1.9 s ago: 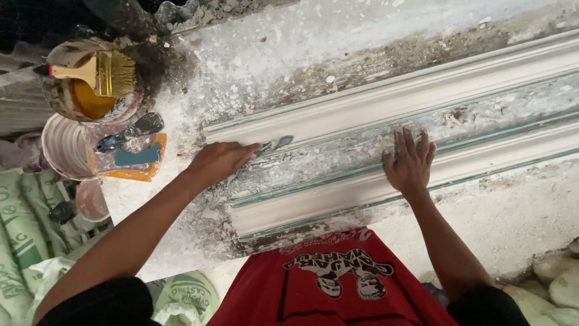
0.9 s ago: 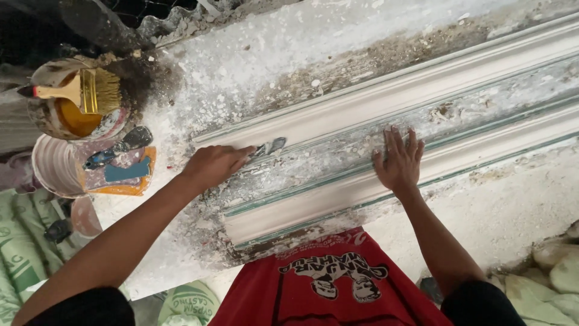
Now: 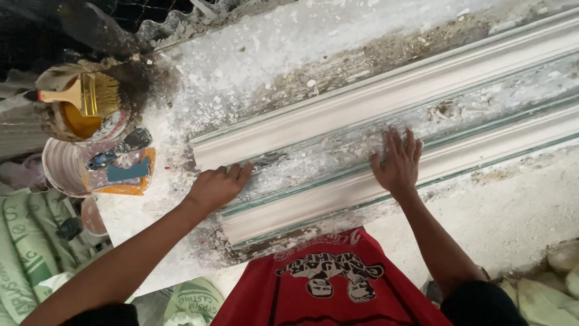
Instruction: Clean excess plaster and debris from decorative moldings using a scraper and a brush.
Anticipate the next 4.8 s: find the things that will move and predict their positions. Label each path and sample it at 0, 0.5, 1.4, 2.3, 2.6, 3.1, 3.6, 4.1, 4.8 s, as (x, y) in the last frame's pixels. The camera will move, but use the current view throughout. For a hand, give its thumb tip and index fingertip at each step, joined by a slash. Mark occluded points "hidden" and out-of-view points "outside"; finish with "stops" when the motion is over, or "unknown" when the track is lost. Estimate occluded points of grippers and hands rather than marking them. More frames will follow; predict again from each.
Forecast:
plaster-covered metal scraper: (261, 161) (268, 161) (299, 149) (387, 125) (291, 142) (391, 113) (440, 95) (418, 100) (553, 64)
left hand: (234, 175)/(247, 163) (241, 173)/(255, 163) (273, 161)/(283, 151) (374, 134)/(378, 119) (276, 155)/(270, 146) (377, 124)/(375, 113) (426, 107)/(426, 93) (411, 106)/(395, 100) (540, 67)/(534, 62)
right hand: (375, 154)/(387, 132) (374, 153)/(384, 131) (373, 154)/(376, 136) (503, 116)/(505, 105) (506, 118)/(507, 106) (505, 124)/(505, 113) (498, 122)/(504, 111) (494, 119)/(503, 105) outside

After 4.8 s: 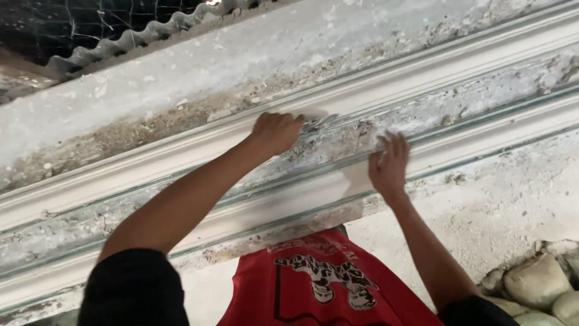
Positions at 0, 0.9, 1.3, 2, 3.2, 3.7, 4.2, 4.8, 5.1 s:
plaster-covered metal scraper: (312, 123) (338, 133) (443, 93) (309, 135) (486, 85) (406, 102) (553, 68) outside (550, 75)
left hand: (294, 128)/(297, 121) (315, 137)/(328, 133) (426, 103)/(433, 99) (291, 145)/(295, 133) (477, 101)/(480, 86) (388, 112)/(395, 100) (533, 75)/(544, 67) (561, 71)/outside (525, 82)/(553, 75)
right hand: (376, 154)/(378, 137) (379, 149)/(386, 134) (368, 157)/(377, 142) (489, 110)/(491, 95) (493, 115)/(493, 117) (485, 119)/(488, 118) (554, 121)/(550, 123) outside outside

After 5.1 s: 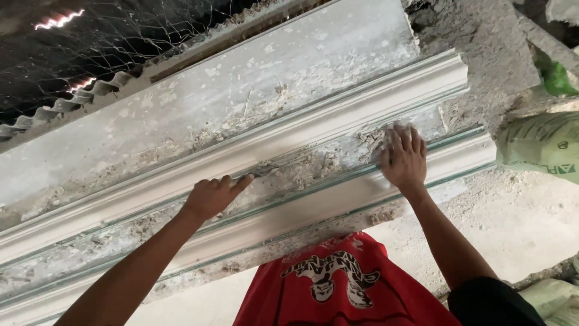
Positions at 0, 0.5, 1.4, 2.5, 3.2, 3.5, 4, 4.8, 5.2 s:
plaster-covered metal scraper: (257, 173) (292, 157) (306, 149) (289, 145) (328, 134) (341, 132) (342, 128) (339, 149) (348, 145)
left hand: (226, 185)/(251, 177) (267, 164)/(286, 158) (286, 163)/(298, 152) (276, 157)/(281, 145) (315, 149)/(318, 137) (327, 145)/(330, 131) (328, 141)/(331, 128) (322, 159)/(335, 150) (340, 158)/(346, 148)

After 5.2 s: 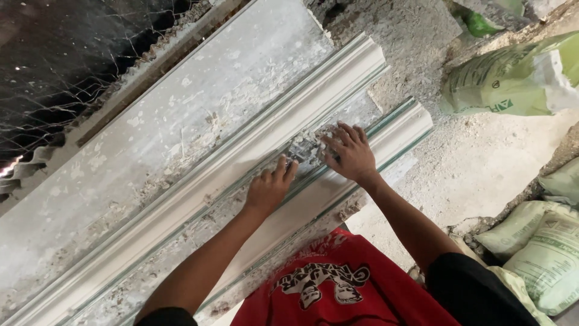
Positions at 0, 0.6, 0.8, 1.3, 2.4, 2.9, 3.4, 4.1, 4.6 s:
plaster-covered metal scraper: (293, 157) (296, 154) (287, 162) (292, 158) (286, 145) (279, 148) (288, 141) (310, 117) (305, 128)
left hand: (290, 171)/(292, 160) (285, 171)/(294, 158) (277, 181)/(286, 168) (291, 186)/(291, 161) (284, 169)/(281, 155) (275, 173)/(272, 157) (279, 164)/(280, 144) (295, 128)/(300, 125) (292, 143)/(297, 133)
right hand: (324, 153)/(322, 138) (324, 151)/(324, 137) (324, 150)/(324, 135) (322, 148)/(323, 135) (324, 146)/(325, 133) (323, 147)/(324, 135) (323, 149)/(323, 134) (323, 150)/(326, 126) (363, 118)/(368, 99)

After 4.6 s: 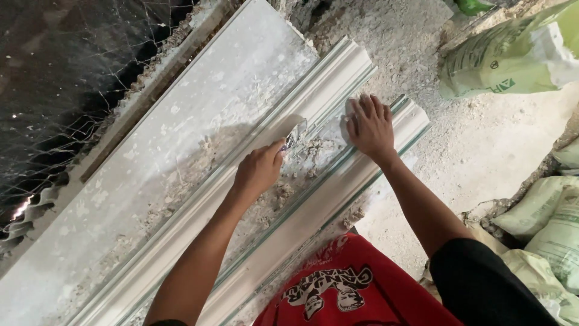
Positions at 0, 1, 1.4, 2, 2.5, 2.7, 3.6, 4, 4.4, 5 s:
plaster-covered metal scraper: (291, 139) (336, 102) (339, 112) (307, 140) (384, 61) (370, 25) (288, 36) (236, 92) (194, 260) (197, 324)
left hand: (280, 156)/(285, 144) (321, 116)/(328, 108) (325, 129)/(327, 118) (291, 164)/(297, 144) (372, 70)/(371, 66) (349, 35)/(359, 19) (278, 52)/(283, 50) (230, 121)/(236, 109) (201, 282)/(204, 267) outside
right hand: (351, 119)/(353, 99) (352, 117)/(359, 97) (346, 119)/(363, 95) (352, 114)/(366, 91) (354, 126)/(363, 103) (350, 117)/(365, 95) (350, 117)/(364, 94) (359, 111)/(365, 95) (370, 104)/(368, 89) (311, 140)/(312, 137)

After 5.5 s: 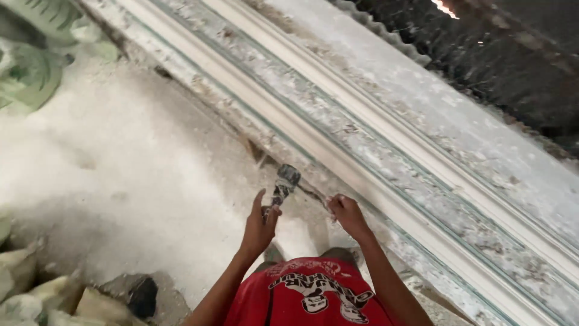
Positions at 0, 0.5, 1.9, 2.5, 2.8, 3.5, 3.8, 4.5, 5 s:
plaster-covered metal scraper: (282, 187) (176, 241) outside outside outside outside outside outside outside
left hand: (275, 208)/(263, 192) (180, 260)/(167, 255) outside outside outside outside outside outside outside
right hand: (330, 201)/(330, 208) (234, 200)/(235, 205) outside outside outside outside outside outside outside

